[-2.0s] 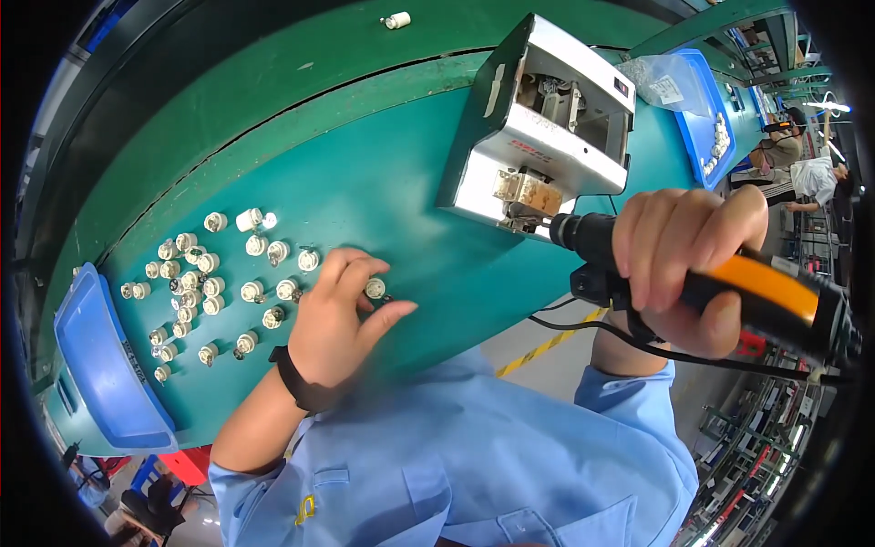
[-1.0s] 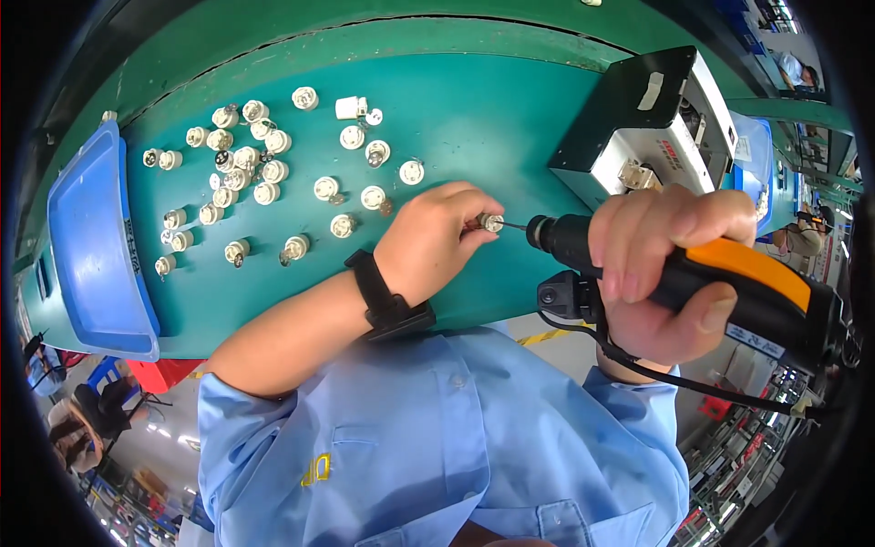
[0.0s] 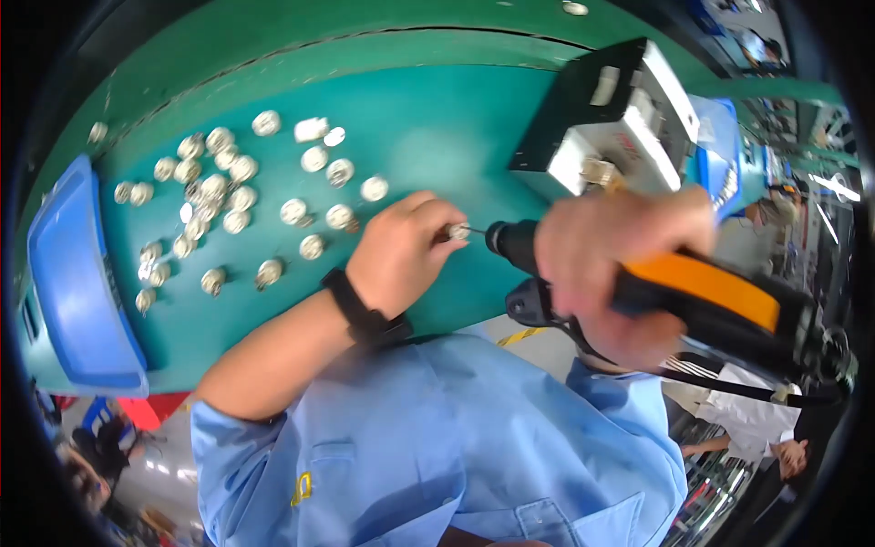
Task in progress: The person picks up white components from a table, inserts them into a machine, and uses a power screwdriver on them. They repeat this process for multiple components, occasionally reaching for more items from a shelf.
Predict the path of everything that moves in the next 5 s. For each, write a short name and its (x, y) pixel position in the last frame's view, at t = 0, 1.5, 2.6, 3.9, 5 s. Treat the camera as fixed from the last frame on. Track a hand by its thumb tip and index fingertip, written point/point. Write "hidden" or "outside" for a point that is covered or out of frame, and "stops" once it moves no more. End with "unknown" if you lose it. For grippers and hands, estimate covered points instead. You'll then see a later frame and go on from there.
white ceramic lamp socket: (458, 232) (459, 230) hidden (441, 226) (419, 247)
black and orange electric screwdriver: (663, 287) (652, 269) (641, 286) hidden (697, 182)
left hand: (455, 244)/(459, 224) (457, 242)/(468, 221) (456, 238)/(464, 219) (440, 240)/(446, 227) (360, 378)/(351, 380)
right hand: (669, 362)/(655, 264) (691, 299)/(653, 210) (644, 339)/(615, 245) (711, 314)/(725, 298) (680, 371)/(712, 315)

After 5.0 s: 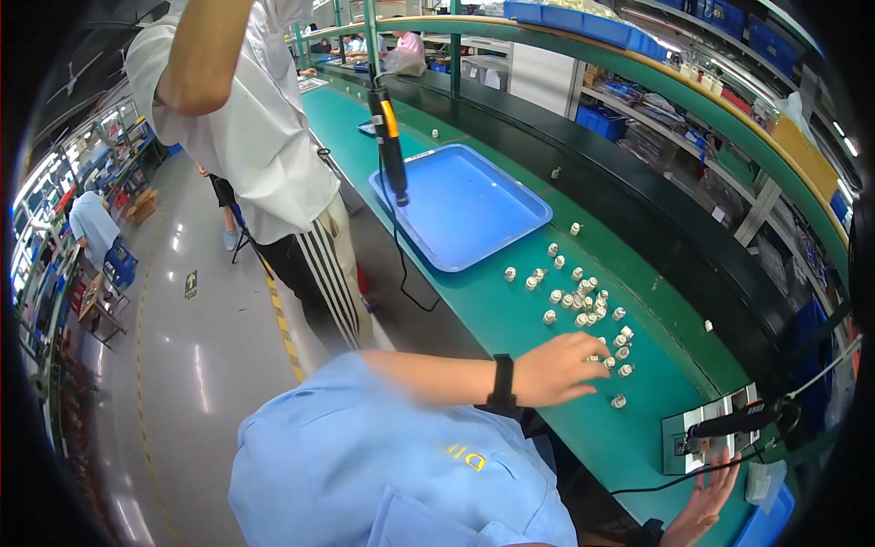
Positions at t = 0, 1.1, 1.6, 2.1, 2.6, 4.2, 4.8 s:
black and orange electric screwdriver: (738, 420) (738, 420) (743, 397) (727, 348) (691, 323) (710, 407) (739, 431)
black and orange electric screwdriver: (388, 144) (388, 144) (388, 144) (388, 144) (388, 144) (388, 144) (461, 91)
left hand: (588, 391)/(607, 375) (673, 440)/(706, 402) (740, 425)/(742, 407) (745, 353)/(736, 358) (691, 357)/(691, 333) (668, 428)/(696, 393) (466, 91)/(415, 76)
right hand: (710, 476)/(732, 450) (636, 508)/(669, 501) (601, 499)/(629, 487) (569, 502)/(569, 506) (591, 490)/(594, 496) unknown

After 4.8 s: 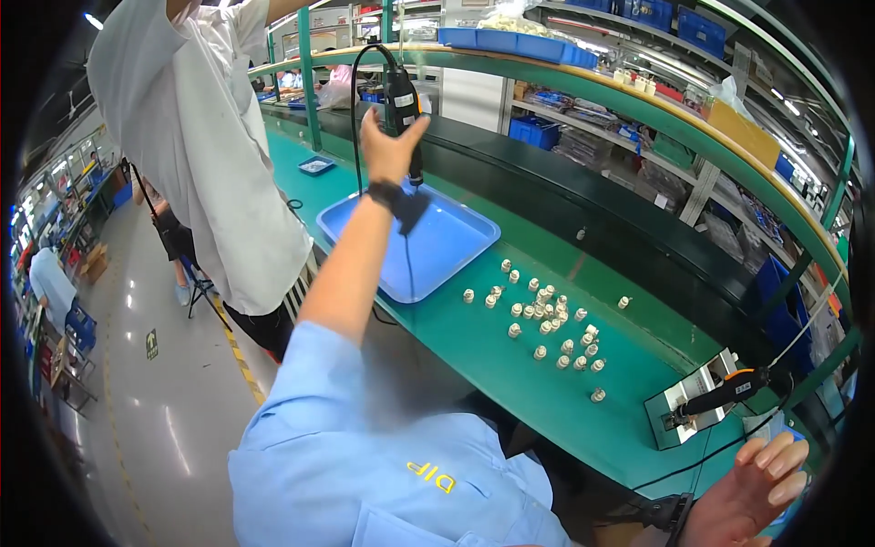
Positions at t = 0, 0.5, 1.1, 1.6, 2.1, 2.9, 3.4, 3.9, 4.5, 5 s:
black and orange electric screwdriver: (722, 394) (722, 394) (722, 394) (722, 394) (722, 394) (722, 394) (722, 394) (730, 390) (734, 336) (666, 307)
black and orange electric screwdriver: (403, 120) (433, 117) (432, 131) (433, 149) stops
left hand: (408, 119)/(358, 109) (443, 92)/(447, 90) (443, 94)/(445, 93) (426, 107)/(445, 113) (396, 127)/(390, 119) (433, 438)/(469, 460) (546, 343)/(548, 310) (734, 410)/(741, 384) (735, 345)/(729, 341) (580, 358)/(582, 357)

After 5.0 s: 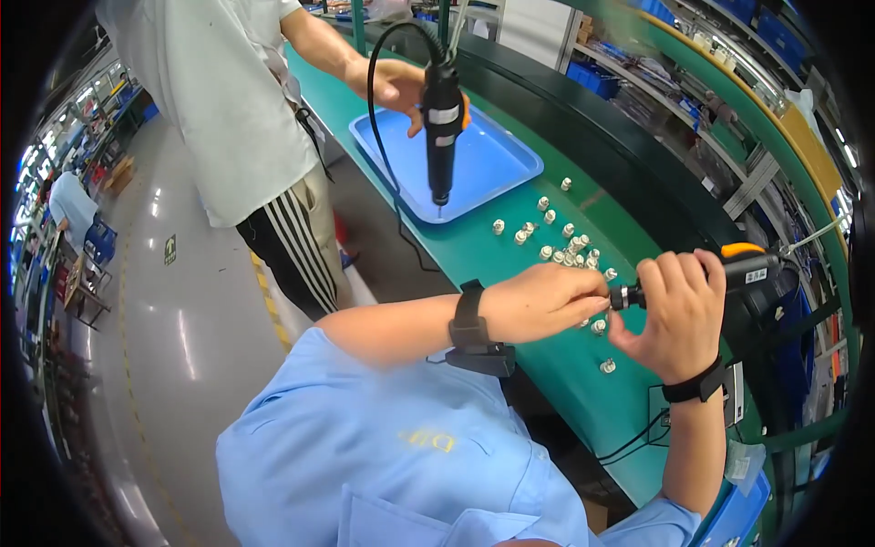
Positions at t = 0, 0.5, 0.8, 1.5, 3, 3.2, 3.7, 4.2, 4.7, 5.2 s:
black and orange electric screwdriver: (704, 279) (712, 261) (722, 271) (716, 270) (733, 359) (747, 388) stops
black and orange electric screwdriver: (442, 130) (442, 130) (442, 130) (442, 130) (442, 130) (807, 422) (785, 403) (621, 314) (617, 315) (721, 434)
left hand: (595, 311)/(598, 311) (586, 277)/(595, 276) (592, 273)/(598, 269) (580, 282)/(594, 271) (592, 307)/(593, 228) (672, 369)/(701, 344) (657, 449)/(702, 425) (470, 379)/(480, 373) (462, 335)/(466, 325) (520, 335)/(525, 330)
right hand: (629, 309)/(650, 284) (630, 281)/(651, 248) (632, 278)/(656, 247) (619, 277)/(643, 260) (732, 411)/(799, 389) (758, 414)/(826, 371) (766, 377)/(846, 341) (765, 344)/(770, 297) (686, 319)/(704, 290) (733, 438)/(747, 434)

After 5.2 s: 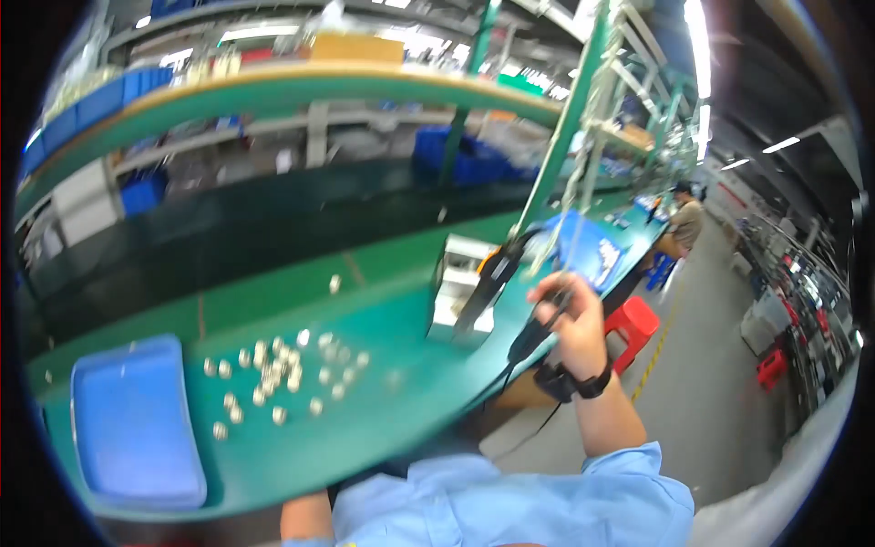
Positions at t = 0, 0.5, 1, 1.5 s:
black and orange electric screwdriver: (541, 324) (452, 315) stops
left hand: (335, 430)/(330, 423) (371, 431)/(366, 425) (375, 492)/(367, 482) (439, 461)/(427, 440)
right hand: (546, 306)/(546, 283) (498, 316)/(470, 261) (498, 464)/(483, 433) (461, 429)/(455, 385)

